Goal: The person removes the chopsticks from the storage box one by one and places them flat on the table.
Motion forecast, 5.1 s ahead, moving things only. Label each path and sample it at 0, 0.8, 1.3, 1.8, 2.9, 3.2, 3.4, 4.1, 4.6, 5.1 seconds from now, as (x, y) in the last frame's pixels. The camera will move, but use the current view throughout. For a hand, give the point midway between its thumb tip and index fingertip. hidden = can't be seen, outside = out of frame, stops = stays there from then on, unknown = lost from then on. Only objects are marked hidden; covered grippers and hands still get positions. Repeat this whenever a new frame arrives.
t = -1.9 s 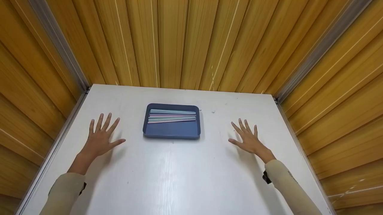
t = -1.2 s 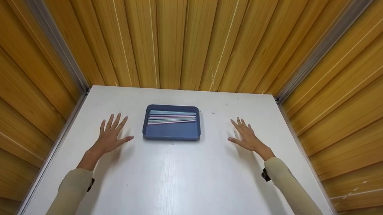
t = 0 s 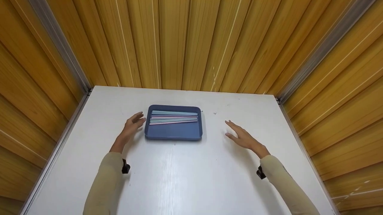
pink chopstick: (174, 123) (174, 123) (174, 123) (174, 123) (174, 123) (173, 122) (173, 122) (174, 124) (174, 128) (174, 131)
left hand: (146, 117) (151, 124) (150, 126) (150, 126) (150, 126) (151, 126) (151, 126) (150, 130) (150, 134) (148, 126)
right hand: (229, 129) (222, 129) (208, 122) (193, 121) (173, 122) (174, 124) (174, 124) (174, 126) (174, 129) (173, 132)

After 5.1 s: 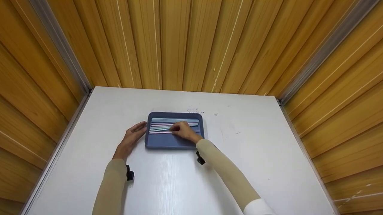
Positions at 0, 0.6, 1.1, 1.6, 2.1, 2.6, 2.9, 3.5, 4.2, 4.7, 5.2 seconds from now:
pink chopstick: (174, 132) (174, 133) (173, 135) (173, 133) (176, 127) (180, 124) (183, 123) (188, 123) (196, 124) (205, 130) (212, 134)
right hand: (174, 134) (171, 135) (171, 137) (173, 134) (175, 126) (179, 120) (182, 119) (188, 119) (198, 119) (209, 121) (214, 127)

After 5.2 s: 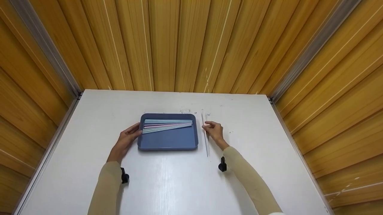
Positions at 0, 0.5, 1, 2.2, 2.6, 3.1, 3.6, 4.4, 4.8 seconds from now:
light blue chopstick: (167, 128) (167, 128) (167, 128) (167, 128) (167, 129) (167, 131) (168, 131) (170, 124) (176, 119)
right hand: (207, 127) (207, 129) (206, 130) (173, 130) (172, 131) (172, 132) (172, 133) (174, 126) (179, 121)

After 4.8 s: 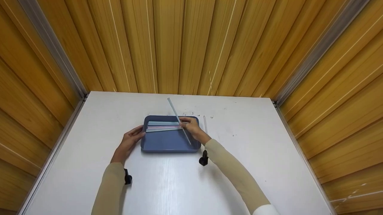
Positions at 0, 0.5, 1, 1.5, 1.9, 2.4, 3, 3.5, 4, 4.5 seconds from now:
light blue chopstick: (180, 121) (185, 122) (196, 125) (209, 128) (213, 130) (218, 136) (217, 138) stops
right hand: (182, 123) (187, 123) (199, 125) (212, 128) (217, 132) (220, 136) (220, 139) (219, 139) (218, 139) (219, 132)

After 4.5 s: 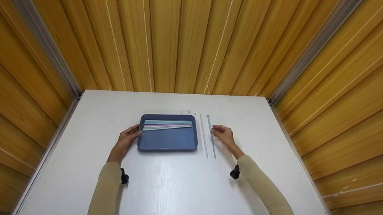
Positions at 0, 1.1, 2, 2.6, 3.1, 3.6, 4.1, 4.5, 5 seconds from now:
right hand: (215, 131) (183, 121) (172, 130) (170, 131) (168, 130) (166, 131) (168, 132) (168, 130) (171, 126)

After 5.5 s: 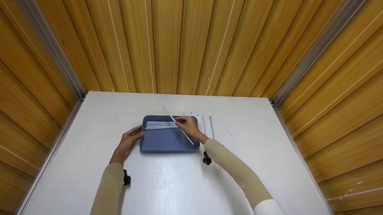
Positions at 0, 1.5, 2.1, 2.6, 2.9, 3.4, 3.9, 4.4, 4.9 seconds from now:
pale green chopstick: (178, 125) (222, 132) (223, 139) (220, 138) stops
right hand: (178, 123) (223, 127) (226, 135) (222, 135) (222, 135) (223, 135) (220, 123) (199, 116) (184, 120)

